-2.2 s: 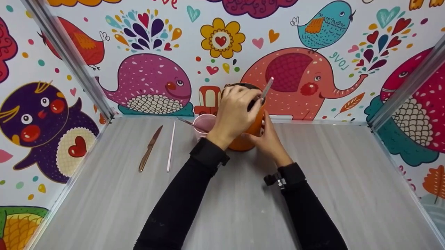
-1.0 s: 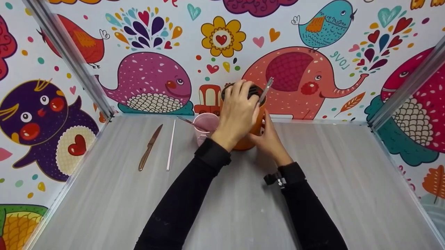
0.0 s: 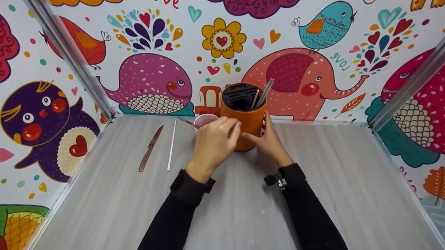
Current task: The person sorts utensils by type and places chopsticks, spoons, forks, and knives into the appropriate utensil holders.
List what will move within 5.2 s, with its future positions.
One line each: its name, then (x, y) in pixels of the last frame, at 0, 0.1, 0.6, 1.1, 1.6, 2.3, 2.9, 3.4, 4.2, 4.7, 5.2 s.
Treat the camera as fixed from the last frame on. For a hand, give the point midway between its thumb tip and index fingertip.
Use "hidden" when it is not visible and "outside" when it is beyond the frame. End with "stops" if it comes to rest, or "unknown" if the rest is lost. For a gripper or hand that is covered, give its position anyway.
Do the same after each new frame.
pink chopstick: (171, 146) (171, 146) (172, 143) (173, 140) (174, 139) (171, 113) (171, 95) (212, 99) (258, 106) (263, 108) (264, 98)
left hand: (239, 127) (231, 127) (176, 123) (171, 148) (170, 151) (174, 133) (177, 116) (211, 117) (260, 107) stops

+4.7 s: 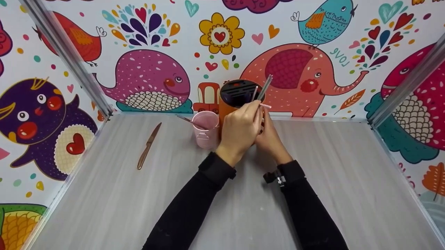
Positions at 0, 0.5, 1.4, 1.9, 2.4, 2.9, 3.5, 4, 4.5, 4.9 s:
pink chopstick: (262, 105) (263, 94) stops
copper table knife: (149, 145) (149, 145) (149, 145) (149, 145) (149, 145) (149, 145) (151, 142) (152, 141) (165, 131) (160, 118)
left hand: (261, 107) (260, 104) (257, 130) (235, 135) (178, 131) (149, 142) (146, 156) (151, 154) (164, 141) (164, 130)

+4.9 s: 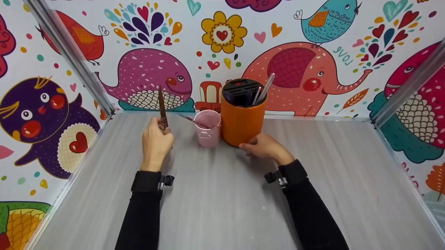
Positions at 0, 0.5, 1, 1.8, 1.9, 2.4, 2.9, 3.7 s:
copper table knife: (163, 118) (165, 114) (185, 112) (195, 118) (197, 118) (201, 123) (204, 122) (209, 124)
left hand: (166, 129) (171, 126) (192, 125) (202, 125) (202, 126) (204, 132) stops
right hand: (243, 154) (228, 151) (220, 139) stops

